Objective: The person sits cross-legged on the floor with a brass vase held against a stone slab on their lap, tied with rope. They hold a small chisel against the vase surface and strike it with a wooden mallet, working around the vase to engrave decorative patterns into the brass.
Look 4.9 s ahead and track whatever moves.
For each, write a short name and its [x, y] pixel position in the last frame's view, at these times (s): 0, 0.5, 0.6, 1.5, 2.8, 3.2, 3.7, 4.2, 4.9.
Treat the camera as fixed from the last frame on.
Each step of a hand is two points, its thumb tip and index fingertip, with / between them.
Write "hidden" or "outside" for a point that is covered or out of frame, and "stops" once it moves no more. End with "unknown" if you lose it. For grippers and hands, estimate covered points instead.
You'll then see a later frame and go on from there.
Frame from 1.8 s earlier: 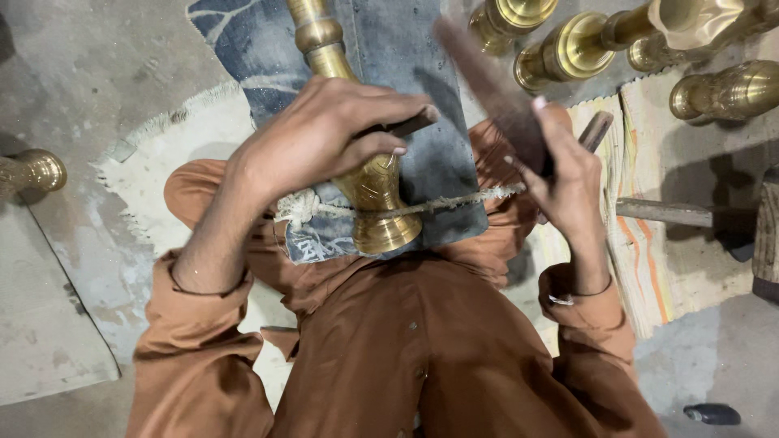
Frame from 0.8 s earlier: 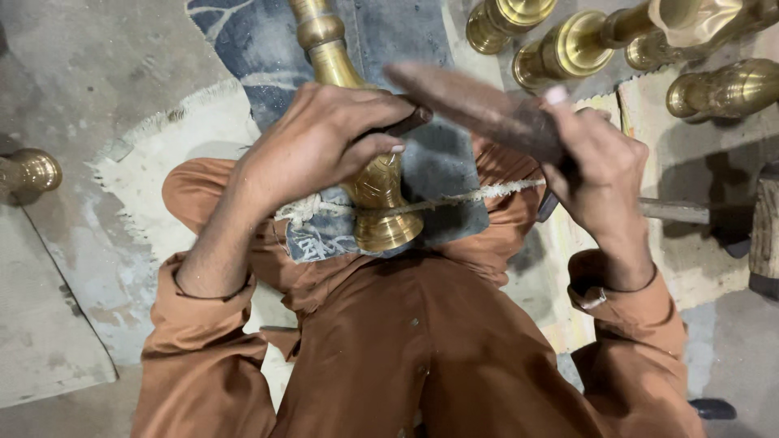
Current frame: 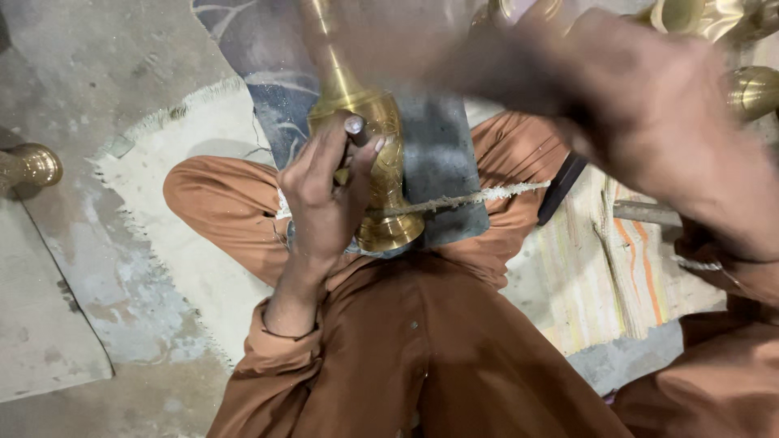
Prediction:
small metal chisel: [355, 131] [335, 135] [337, 138] [361, 132] [287, 152] [308, 144] [336, 134] [367, 123] [440, 125]
dark wooden mallet stick: [475, 63] [447, 104] [448, 93] [432, 88] [571, 88] [544, 118] [535, 142] [571, 141] [569, 135]
engraved brass vase: [371, 116] [371, 116] [371, 116] [371, 116] [371, 116] [357, 121] [359, 115] [352, 143] [352, 143]
left hand: [373, 143]/[354, 121] [363, 140]/[358, 128] [359, 132]/[349, 128] [376, 140]/[364, 122] [313, 157]/[300, 136] [377, 243]/[392, 218] [379, 229]/[416, 191] [354, 129]/[377, 106] [420, 150]/[466, 130]
right hand: [514, 89]/outside [579, 99]/[502, 50] [561, 101]/[499, 46] [564, 86]/[515, 18] [512, 168]/[558, 129] [485, 189]/[513, 169] [484, 211]/[508, 189] [515, 210]/[544, 174] [504, 211]/[559, 169]

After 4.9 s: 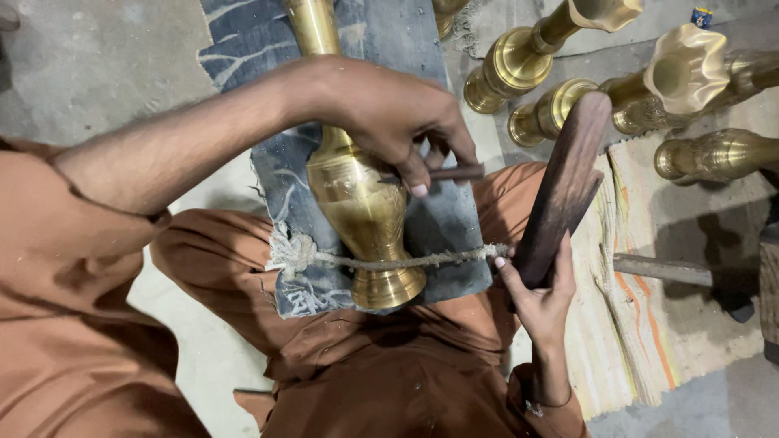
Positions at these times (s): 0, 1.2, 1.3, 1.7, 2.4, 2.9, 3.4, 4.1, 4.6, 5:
small metal chisel: [438, 174] [445, 178] [442, 174] [444, 152] [438, 139] [428, 133] [420, 137] stops
dark wooden mallet stick: [562, 189] [596, 199] [510, 195] [520, 167] [592, 140] [651, 91] [598, 106] [553, 100] [506, 101] [700, 71]
left hand: [418, 198]/[465, 180] [417, 200]/[466, 185] [417, 195]/[468, 175] [429, 180]/[473, 131] [428, 169]/[456, 121] [420, 158]/[444, 107] [416, 164]/[432, 112] stops
right hand: [501, 262]/[555, 221] [492, 255]/[561, 225] [492, 249]/[556, 213] [512, 227]/[604, 171] [538, 198]/[610, 136] [566, 175]/[645, 115] [568, 182]/[639, 91] [570, 159]/[631, 88] [566, 157]/[610, 87] [580, 154]/[638, 86]

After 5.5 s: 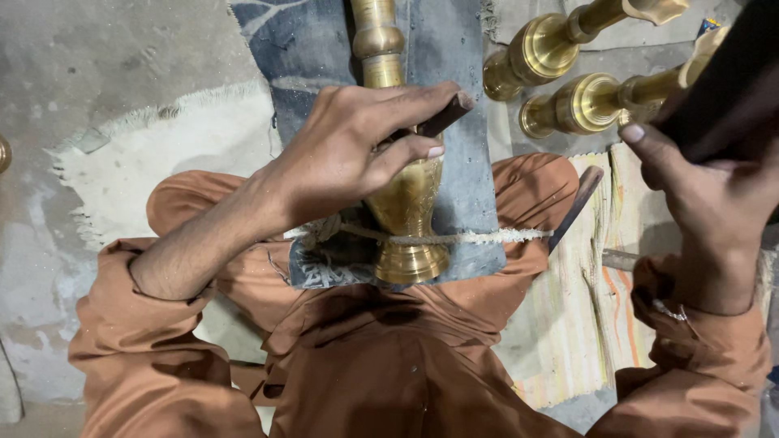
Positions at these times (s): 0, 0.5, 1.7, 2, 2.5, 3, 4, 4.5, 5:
small metal chisel: [438, 120] [445, 126] [215, 163] [332, 173] [342, 167] hidden hidden hidden hidden
dark wooden mallet stick: [736, 79] [678, 92] [591, 90] [749, 99] [464, 119] [442, 154] [356, 166] [401, 163] [395, 195]
left hand: [435, 146]/[454, 94] [437, 153]/[456, 105] [243, 150]/[211, 143] [358, 169]/[330, 160] [375, 157]/[346, 152] [376, 174]/[353, 162] [367, 179]/[357, 186] [363, 183]/[351, 185] [361, 189]/[351, 185]
right hand: [639, 142]/[668, 127] [607, 154]/[687, 76] [582, 192]/[607, 142] [664, 205]/[682, 121] [679, 122]/[651, 29] [496, 126]/[421, 50] [518, 68]/[422, 37] [527, 73]/[417, 68] [514, 104]/[447, 58]

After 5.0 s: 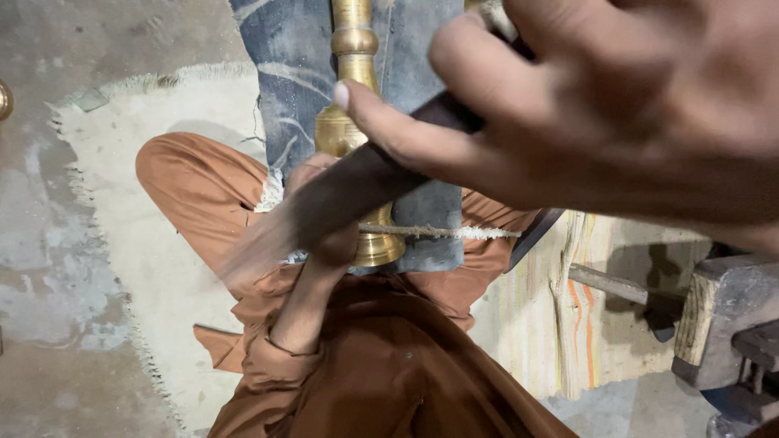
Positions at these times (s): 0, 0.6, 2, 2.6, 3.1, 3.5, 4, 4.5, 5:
small metal chisel: hidden hidden [385, 121] [405, 128] [416, 145] [422, 163] [425, 165] [429, 167] [429, 198]
dark wooden mallet stick: [359, 185] [406, 158] [615, 113] [549, 131] [586, 153] [611, 178] [497, 206] [530, 210] [603, 278]
left hand: [346, 177]/[336, 173] [341, 183]/[333, 174] [392, 142]/[402, 101] [399, 155]/[417, 120] [398, 170]/[429, 139] [401, 179]/[424, 155] [403, 181]/[437, 156] [404, 184]/[446, 171] [397, 202]/[457, 208]
right hand: [475, 115]/[417, 65] [530, 85]/[469, 53] [546, 158]/[585, 115] [505, 169]/[561, 120] [480, 211]/[531, 173] [486, 218]/[541, 201] [475, 228]/[522, 201] [472, 247]/[530, 225] [496, 256]/[564, 267]

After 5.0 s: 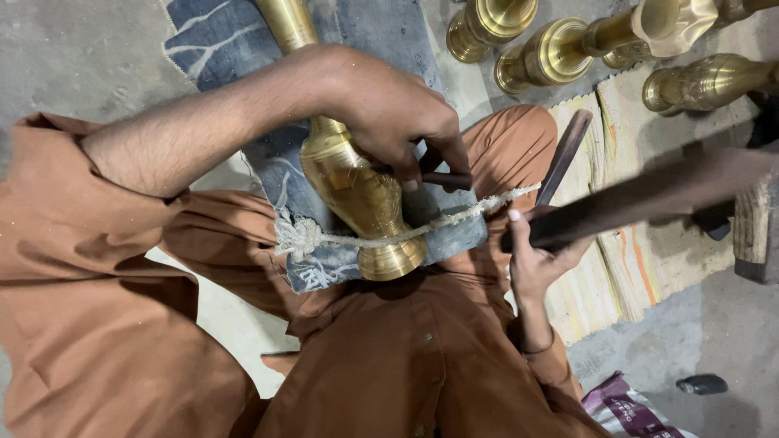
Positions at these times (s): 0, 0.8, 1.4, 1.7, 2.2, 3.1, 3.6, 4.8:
small metal chisel: [436, 179] [438, 160] [419, 136] [388, 131] [343, 137] [417, 141] [420, 149] [277, 109]
dark wooden mallet stick: [639, 201] [643, 165] [484, 116] [501, 77] [525, 33] [493, 130] [515, 154] [574, 101]
left hand: [406, 194]/[467, 179] [418, 181]/[473, 151] [404, 158]/[436, 121] [388, 155]/[397, 113] [367, 149]/[331, 113] [407, 161]/[432, 128] [403, 173]/[445, 132] [328, 127]/[311, 84]
right hand: [521, 208]/[595, 201] [516, 193]/[559, 183] [522, 150]/[564, 95] [544, 128]/[586, 36] [541, 86]/[523, 27] [519, 170]/[568, 115] [509, 187]/[559, 141] [502, 185]/[547, 152]

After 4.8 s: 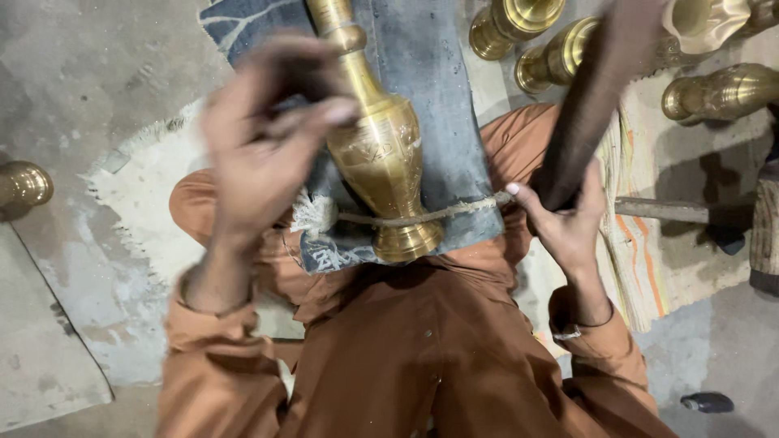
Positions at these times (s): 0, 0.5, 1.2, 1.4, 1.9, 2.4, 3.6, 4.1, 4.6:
small metal chisel: [304, 85] [338, 129] [342, 138] [346, 137] [357, 122] [362, 115] [363, 123] [368, 132] hidden
dark wooden mallet stick: [594, 103] [531, 83] [432, 76] [416, 56] [443, 72] [594, 61] [542, 79] [604, 98] [442, 116]
left hand: [352, 107]/[339, 63] [363, 138]/[338, 114] [369, 140]/[341, 125] [367, 142]/[343, 119] [374, 133]/[352, 99] [377, 129]/[359, 93] [377, 137]/[359, 113] [385, 141]/[368, 117] [383, 144]/[374, 135]
right hand: [515, 186]/[563, 154] [540, 166]/[579, 95] [564, 85]/[529, 26] [553, 71]/[515, 37] [571, 109]/[580, 29] [554, 105]/[593, 44] [557, 118]/[596, 69] [573, 130]/[571, 67] [571, 135]/[591, 87]

